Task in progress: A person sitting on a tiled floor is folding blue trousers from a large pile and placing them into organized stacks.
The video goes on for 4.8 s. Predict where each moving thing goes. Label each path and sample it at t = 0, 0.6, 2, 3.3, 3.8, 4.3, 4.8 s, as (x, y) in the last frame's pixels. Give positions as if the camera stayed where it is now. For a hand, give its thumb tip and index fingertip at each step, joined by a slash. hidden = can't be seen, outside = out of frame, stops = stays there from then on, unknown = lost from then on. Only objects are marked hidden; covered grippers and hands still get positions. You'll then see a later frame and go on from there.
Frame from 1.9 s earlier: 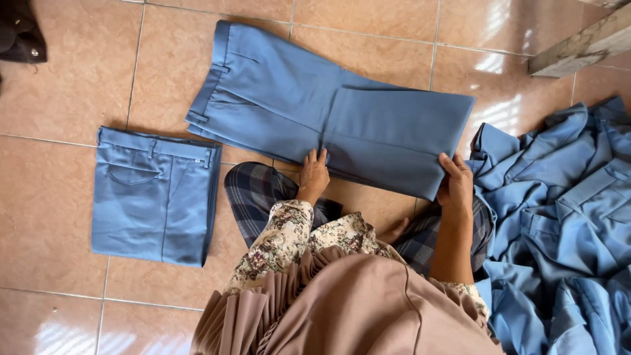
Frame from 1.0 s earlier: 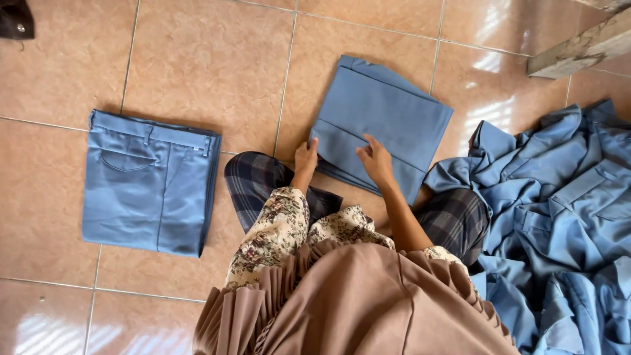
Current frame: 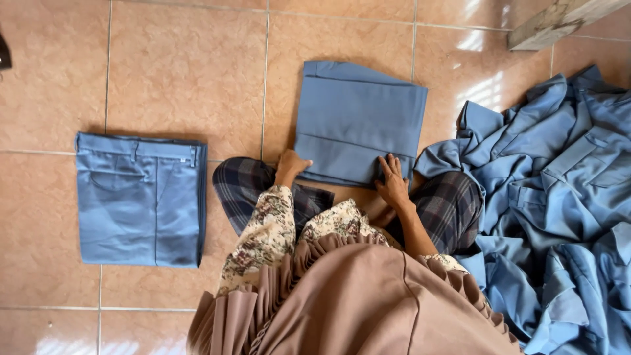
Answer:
blue trousers: (360, 124) (351, 128) (345, 121) (143, 195) (147, 200) (119, 204) (119, 204)
left hand: (308, 165)/(295, 162) (323, 160)/(316, 165) (327, 162)/(311, 158) (172, 254)/(163, 254) (178, 261)/(166, 263) (136, 216)/(104, 215) (209, 138)/(185, 122)
right hand: (376, 182)/(380, 157) (376, 192)/(376, 153) (374, 161)/(371, 164) (191, 157)/(199, 134) (199, 149)/(198, 132) (161, 187)/(143, 169) (225, 131)/(219, 104)

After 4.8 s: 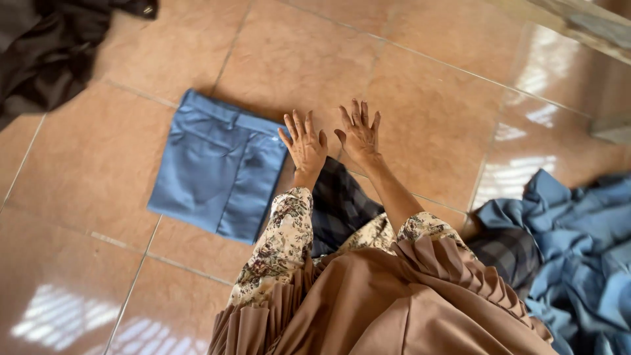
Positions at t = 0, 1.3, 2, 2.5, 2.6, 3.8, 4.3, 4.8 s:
blue trousers: hidden outside outside outside outside (586, 354) (572, 324) (551, 302)
left hand: (322, 133)/(309, 112) (541, 319)/(573, 319) (606, 315)/(602, 301) (516, 262)/(531, 257) (538, 277)/(530, 270) (443, 202)/(436, 207) (461, 159)/(464, 145) (448, 127)/(456, 118)
right hand: (335, 131)/(341, 105) outside (553, 347)/(578, 338) (621, 323)/outside (591, 293)/(624, 303) (453, 239)/(461, 237) (498, 257)/(493, 247) (495, 299)/(491, 283)

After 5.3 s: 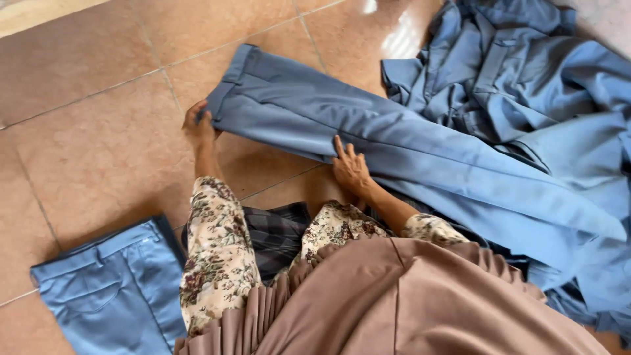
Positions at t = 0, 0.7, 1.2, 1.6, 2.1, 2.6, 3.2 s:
blue trousers: (404, 146) (280, 135) (269, 136) (223, 150) (222, 149) (218, 145) (220, 155)
left hand: (206, 108)/(202, 98) (223, 169)/(243, 187) (204, 158)/(214, 169) (140, 192)/(145, 203) (244, 185)/(238, 169) (188, 174)/(191, 168) (220, 192)/(221, 191)
right hand: (338, 162)/(337, 158) (278, 168)/(280, 168) (308, 165)/(307, 165) (317, 195)/(303, 171) (332, 124)/(340, 119) (319, 106)/(321, 96) (342, 152)/(341, 144)

